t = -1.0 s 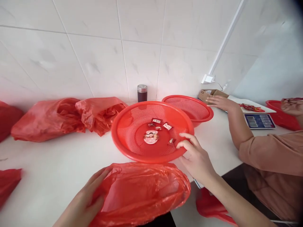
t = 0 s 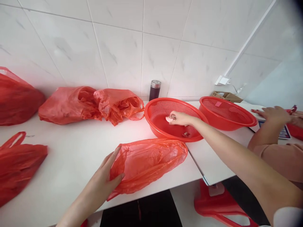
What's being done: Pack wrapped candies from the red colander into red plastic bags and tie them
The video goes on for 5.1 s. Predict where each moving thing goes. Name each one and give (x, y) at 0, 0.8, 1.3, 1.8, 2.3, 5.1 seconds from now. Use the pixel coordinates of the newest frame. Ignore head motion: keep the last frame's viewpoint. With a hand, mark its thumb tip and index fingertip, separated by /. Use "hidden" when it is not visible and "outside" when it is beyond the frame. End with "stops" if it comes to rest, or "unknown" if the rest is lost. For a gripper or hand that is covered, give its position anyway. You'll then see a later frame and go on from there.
red plastic bag: (147, 164) (147, 161) (147, 164) (147, 166) (139, 166) (134, 168)
round candy packet: (170, 119) (146, 155) stops
red and white rectangular candy packets: (176, 117) (176, 117) (172, 116) (152, 135) (135, 151) (130, 163)
left hand: (121, 169)/(119, 145) (122, 162)/(121, 145) unknown
right hand: (169, 124)/(169, 117) (176, 115)/(174, 109) (173, 121)/(169, 120) (156, 143)/(150, 143) (141, 153)/(132, 142) (178, 154)/(176, 148)

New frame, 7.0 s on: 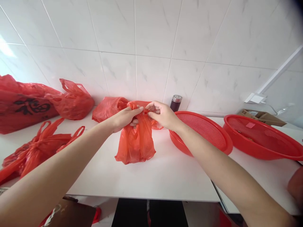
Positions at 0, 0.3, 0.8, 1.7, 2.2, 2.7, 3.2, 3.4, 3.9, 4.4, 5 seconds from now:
red plastic bag: (136, 139) (136, 137) (137, 146) (140, 148) (140, 149) (140, 154) (144, 154) (129, 146) (83, 158) (84, 155) (84, 155)
tied red plastic bag: (50, 150) (50, 150) (50, 150) (50, 150) (50, 150) (50, 150) (50, 150) (50, 150) (50, 150) (50, 150) (45, 156)
left hand: (145, 108)/(142, 117) (142, 120)/(142, 123) (138, 124)/(143, 122) (138, 136)/(135, 136) (132, 134)/(132, 139) (119, 154)/(121, 163) (141, 146)/(142, 142) (131, 135)/(129, 136) (85, 150)/(76, 146) (100, 171)/(103, 164) (78, 155)/(71, 156)
right hand: (150, 112)/(147, 109) (147, 110)/(144, 108) (143, 122)/(143, 127) (147, 137)/(148, 137) (146, 137)/(151, 139) (154, 130)/(156, 135) (155, 131)/(157, 132) (155, 131)/(157, 128) (149, 137)/(150, 135) (153, 134)/(153, 134) (156, 136)/(157, 135)

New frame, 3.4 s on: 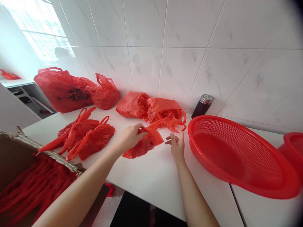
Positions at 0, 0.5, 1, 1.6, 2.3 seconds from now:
red plastic bag: (143, 143) (105, 143) (106, 141) stops
tied red plastic bag: (96, 139) (96, 139) (96, 139) (84, 140) outside
left hand: (145, 134)/(143, 133) (105, 138)/(100, 133) (114, 160)/(118, 154) (100, 141)/(95, 140) outside/(12, 188)
right hand: (172, 134)/(175, 131) (165, 139)/(166, 137) (169, 137)/(169, 136) (173, 139)/(174, 139) (94, 175)/(94, 163)

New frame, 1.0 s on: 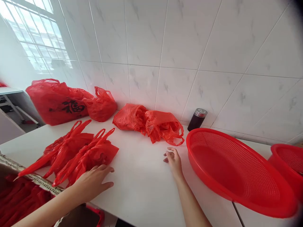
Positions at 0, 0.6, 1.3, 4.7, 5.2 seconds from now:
tied red plastic bag: (83, 158) (77, 159) outside hidden hidden
left hand: (110, 180)/(114, 173) (95, 159)/(89, 158) outside unknown
right hand: (168, 151)/(168, 150) (172, 153)/(173, 152) (87, 202)/(87, 187) (65, 212)/(73, 195) (64, 211)/(71, 197)

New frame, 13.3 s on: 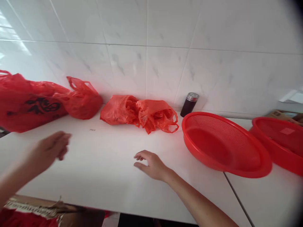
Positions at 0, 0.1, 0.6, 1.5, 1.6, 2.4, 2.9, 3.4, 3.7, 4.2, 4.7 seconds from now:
red plastic colander: (280, 143) (280, 143) (280, 143) (280, 143) (280, 143) outside (218, 135) (227, 135) stops
red plastic bag: hidden hidden hidden (193, 154) (192, 155) (221, 161) (212, 201) (177, 183) (178, 177) (179, 165) (169, 173)
left hand: (83, 133)/(83, 144) (108, 128)/(104, 139) (154, 116)/(155, 108) (184, 145)/(183, 131) (184, 155)/(184, 153) (224, 156)/(214, 136) (206, 183)/(204, 190) (168, 163)/(167, 168) (166, 163)/(172, 163) unknown
right hand: (134, 166)/(133, 160) (153, 152)/(152, 148) (172, 124)/(170, 120) (200, 157)/(194, 150) (225, 156)/(220, 145) outside (249, 174)/(236, 172) (217, 155)/(207, 144) (186, 176)/(181, 179) (200, 182)/(190, 156) (202, 182)/(189, 164)

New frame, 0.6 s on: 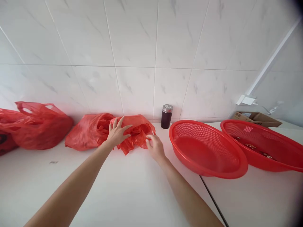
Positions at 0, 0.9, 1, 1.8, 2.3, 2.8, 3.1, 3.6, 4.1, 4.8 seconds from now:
red plastic colander: (263, 145) (263, 145) (263, 145) (272, 115) (185, 151) (195, 148) stops
red plastic bag: hidden (164, 177) (166, 176) (197, 176) outside (146, 223) (146, 216) (155, 192) (144, 206) (152, 204)
left hand: (130, 134)/(131, 126) (157, 166)/(157, 149) (158, 179)/(160, 174) (198, 170)/(188, 148) (180, 213)/(180, 222) (135, 198)/(140, 200) (133, 197)/(145, 193) unknown
right hand: (147, 141)/(146, 136) (171, 180)/(164, 172) (192, 175)/(187, 161) (260, 136)/(257, 133) (216, 192)/(204, 192) (189, 172)/(180, 160) (155, 212)/(152, 216) (178, 209)/(167, 177) (181, 208)/(169, 186) (178, 219)/(158, 188)

